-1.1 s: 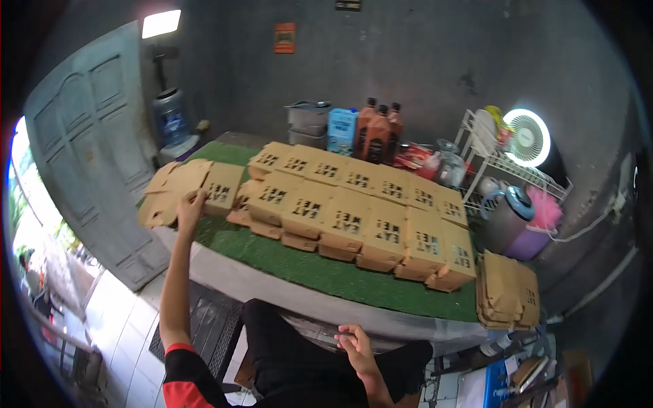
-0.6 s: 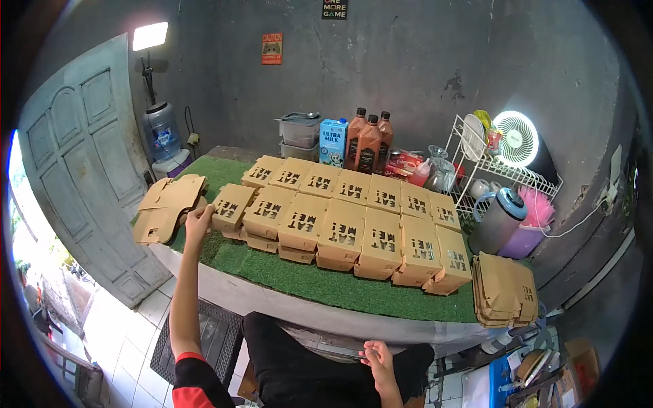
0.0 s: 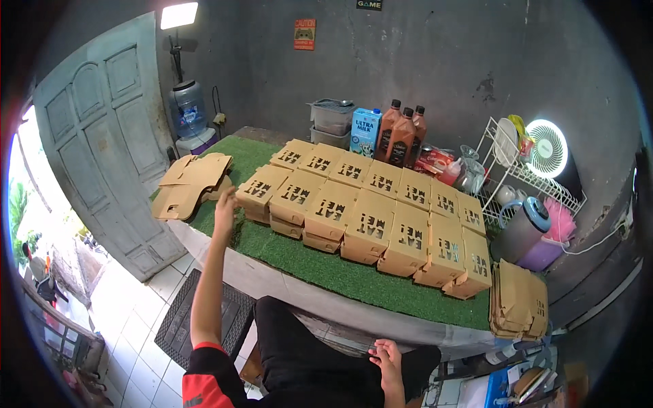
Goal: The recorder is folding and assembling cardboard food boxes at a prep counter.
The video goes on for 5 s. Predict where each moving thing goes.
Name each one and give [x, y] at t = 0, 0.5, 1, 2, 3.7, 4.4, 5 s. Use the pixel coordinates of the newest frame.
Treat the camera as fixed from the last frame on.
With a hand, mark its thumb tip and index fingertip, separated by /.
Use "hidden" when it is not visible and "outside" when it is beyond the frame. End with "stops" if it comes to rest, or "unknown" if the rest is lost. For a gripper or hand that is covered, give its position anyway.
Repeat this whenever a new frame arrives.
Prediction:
left hand: [234, 195]/[236, 190] [255, 215]/[249, 198] [256, 212]/[255, 198] [249, 213]/[251, 203] [294, 153]/[285, 142] [236, 321]/[237, 318] [367, 271]/[364, 269]
right hand: [379, 346]/[377, 342] [380, 346]/[379, 343] [387, 345]/[387, 341] [386, 346]/[387, 343] [387, 350]/[379, 348] [376, 350]/[368, 350] [422, 313]/[426, 307]

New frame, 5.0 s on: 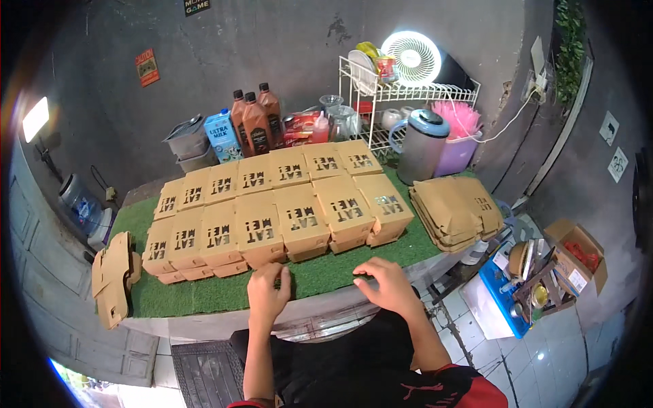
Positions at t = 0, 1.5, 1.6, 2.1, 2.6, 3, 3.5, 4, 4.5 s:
flat brown cardboard box blank: [458, 207] [458, 207] [458, 207] [458, 207] [465, 193] [462, 187] [475, 166] [569, 248] [450, 303]
left hand: [286, 271]/[283, 270] [262, 274]/[260, 284] [264, 273]/[262, 283] [266, 272]/[262, 280] [271, 272]/[268, 280] [286, 279]/[285, 285] [451, 265]/[455, 238] [506, 307]/[530, 272] [432, 327]/[445, 312]
right hand: [360, 280]/[361, 272] [463, 349]/[522, 361] [469, 308]/[509, 305] [442, 236]/[449, 220] [469, 211]/[467, 205] [474, 210]/[472, 203] [494, 196]/[494, 184] [586, 284]/[589, 291] [460, 314]/[476, 305]

